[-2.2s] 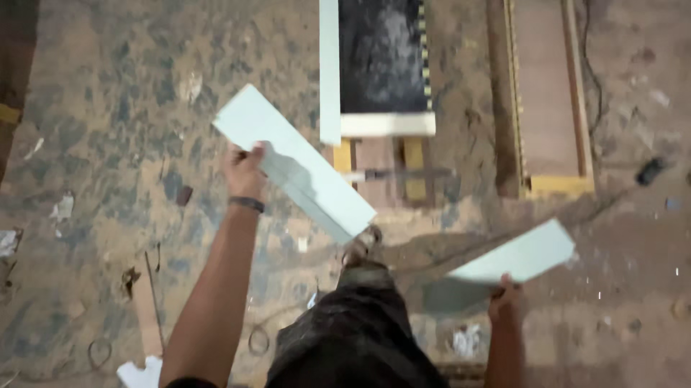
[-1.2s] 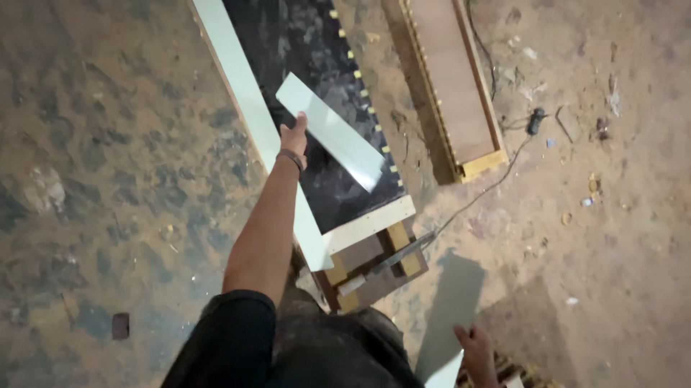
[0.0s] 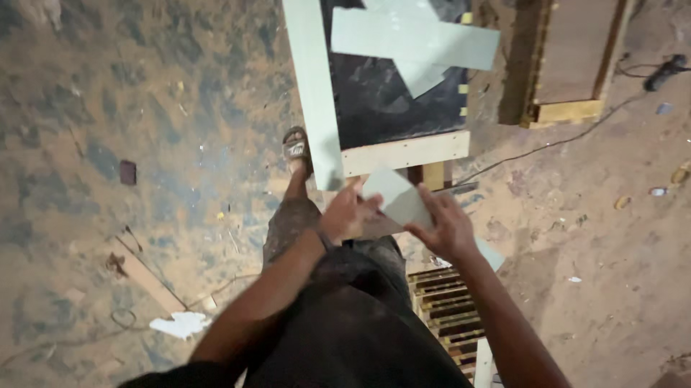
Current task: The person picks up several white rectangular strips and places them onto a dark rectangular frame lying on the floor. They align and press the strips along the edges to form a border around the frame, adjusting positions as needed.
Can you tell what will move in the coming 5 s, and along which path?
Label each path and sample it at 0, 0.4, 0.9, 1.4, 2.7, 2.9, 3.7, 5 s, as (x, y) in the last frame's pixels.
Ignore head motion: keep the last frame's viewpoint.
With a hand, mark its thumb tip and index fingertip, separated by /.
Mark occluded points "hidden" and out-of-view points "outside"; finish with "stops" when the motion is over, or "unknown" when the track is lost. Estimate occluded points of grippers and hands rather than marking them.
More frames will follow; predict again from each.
short pale laminate strip: (424, 217) (433, 176) (423, 152) (418, 150) (412, 150) (413, 149) (420, 149) (406, 158)
left hand: (374, 200)/(375, 182) (325, 189)/(312, 180) (334, 169)/(305, 148) (334, 169)/(309, 148) (337, 173)/(307, 149) (338, 173)/(309, 151) (342, 166)/(312, 149) (339, 164)/(303, 146)
right hand: (409, 230)/(425, 187) (399, 200)/(396, 169) (394, 180)/(390, 148) (393, 177)/(389, 146) (366, 187)/(362, 153) (364, 184)/(361, 150) (354, 174)/(365, 163) (342, 167)/(359, 167)

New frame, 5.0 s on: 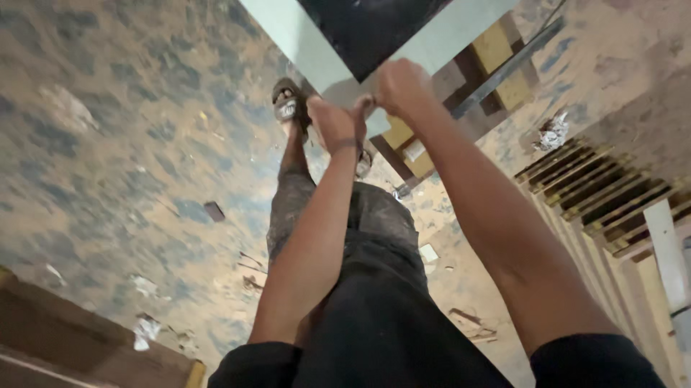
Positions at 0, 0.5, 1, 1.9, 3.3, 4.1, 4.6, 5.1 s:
short pale laminate strip: (445, 41) (453, 24) (438, 37) (409, 66) (392, 83) stops
left hand: (369, 98)/(321, 101) (367, 100)/(320, 105) (327, 102)/(317, 83) (351, 97)/(367, 82) (354, 93)/(372, 80) (350, 98)/(375, 78) (353, 96)/(373, 76) (356, 92)/(375, 74)
right hand: (376, 99)/(394, 88) (380, 102)/(380, 103) (371, 110)/(372, 100) (371, 114)/(384, 105) (374, 118)/(378, 122) (380, 114)/(377, 121) (380, 110)/(377, 120) (376, 115)/(374, 122)

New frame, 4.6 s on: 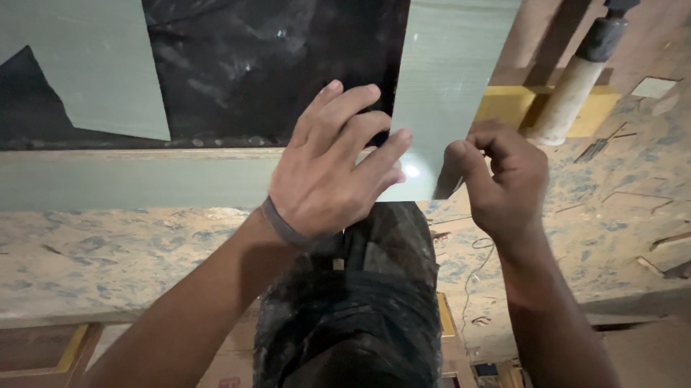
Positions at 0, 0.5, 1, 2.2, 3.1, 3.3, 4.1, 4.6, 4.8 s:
short pale laminate strip: (448, 81) (455, 68) (458, 50) (460, 57) (438, 110) (435, 139) (429, 118) outside outside
left hand: (400, 176)/(406, 135) (399, 176)/(406, 136) (402, 170)/(407, 132) (401, 169)/(406, 134) (397, 176)/(400, 145) (387, 175)/(393, 150) (389, 162)/(391, 150) (284, 332)/(273, 303) (247, 330)/(249, 315)
right hand: (455, 142)/(461, 153) (453, 150)/(456, 155) (445, 164)/(453, 157) (409, 182)/(418, 154) (433, 196)/(446, 200) (507, 211)/(514, 235) (429, 156)/(439, 158) (426, 161)/(427, 155) (434, 176)/(449, 173)

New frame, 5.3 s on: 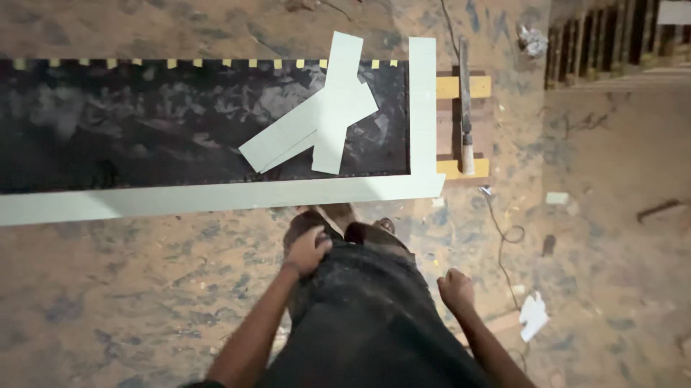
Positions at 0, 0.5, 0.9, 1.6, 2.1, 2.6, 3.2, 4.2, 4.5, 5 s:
short pale laminate strip: (337, 103) (334, 96) (340, 88) (229, 155) (10, 232) outside outside outside outside outside
left hand: (330, 242)/(323, 227) (338, 161)/(310, 146) (329, 143)/(315, 140) (199, 241)/(193, 240) (29, 313)/(44, 309) outside outside outside outside outside
right hand: (441, 275)/(447, 279) (428, 320)/(433, 314) (427, 311)/(431, 305) (246, 242)/(246, 242) (69, 277)/(79, 277) outside outside outside outside outside

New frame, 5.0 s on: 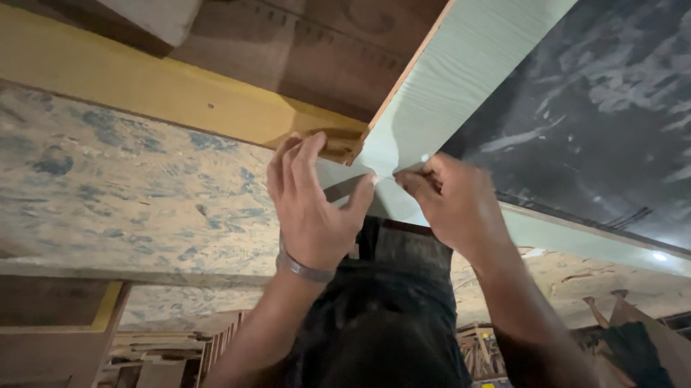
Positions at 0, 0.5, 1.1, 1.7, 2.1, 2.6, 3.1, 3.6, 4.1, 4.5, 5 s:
short pale laminate strip: (470, 75) (459, 82) (452, 95) (446, 95) (441, 99) outside stops
left hand: (367, 177)/(318, 134) (372, 174)/(364, 142) (368, 167)/(374, 158) (360, 146)/(398, 123) (384, 151)/(384, 131) (341, 170)/(358, 161) (340, 172)/(359, 165) (350, 170)/(366, 156) (370, 196)/(382, 162) (428, 325)/(423, 289) (645, 267)/(648, 244)
right hand: (400, 179)/(409, 178) (396, 184)/(406, 177) (408, 171)/(413, 166) (411, 171)/(416, 166) (412, 164)/(435, 157) (387, 194)/(398, 179) (390, 200)/(393, 175) (406, 263)/(418, 251) (373, 324)/(366, 324) (462, 323)/(455, 315) (511, 327)/(506, 321)

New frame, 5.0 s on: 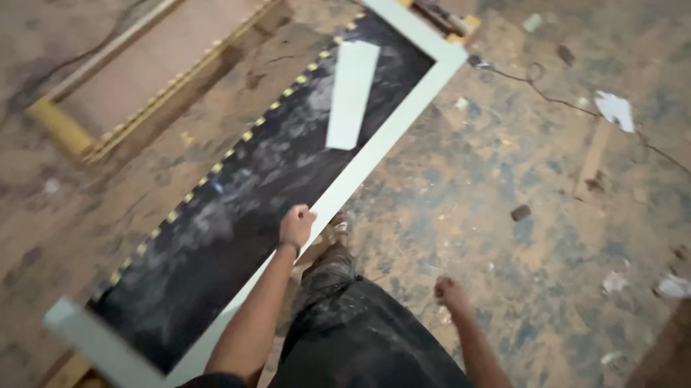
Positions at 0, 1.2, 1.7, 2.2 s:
bunch of pale laminate strips: (352, 95) (325, 88) (346, 179) outside
left hand: (314, 214)/(306, 209) (330, 136)/(324, 139) (388, 244)/(374, 236) outside
right hand: (435, 281)/(433, 282) (560, 159)/(551, 163) (366, 183)/(351, 181) outside

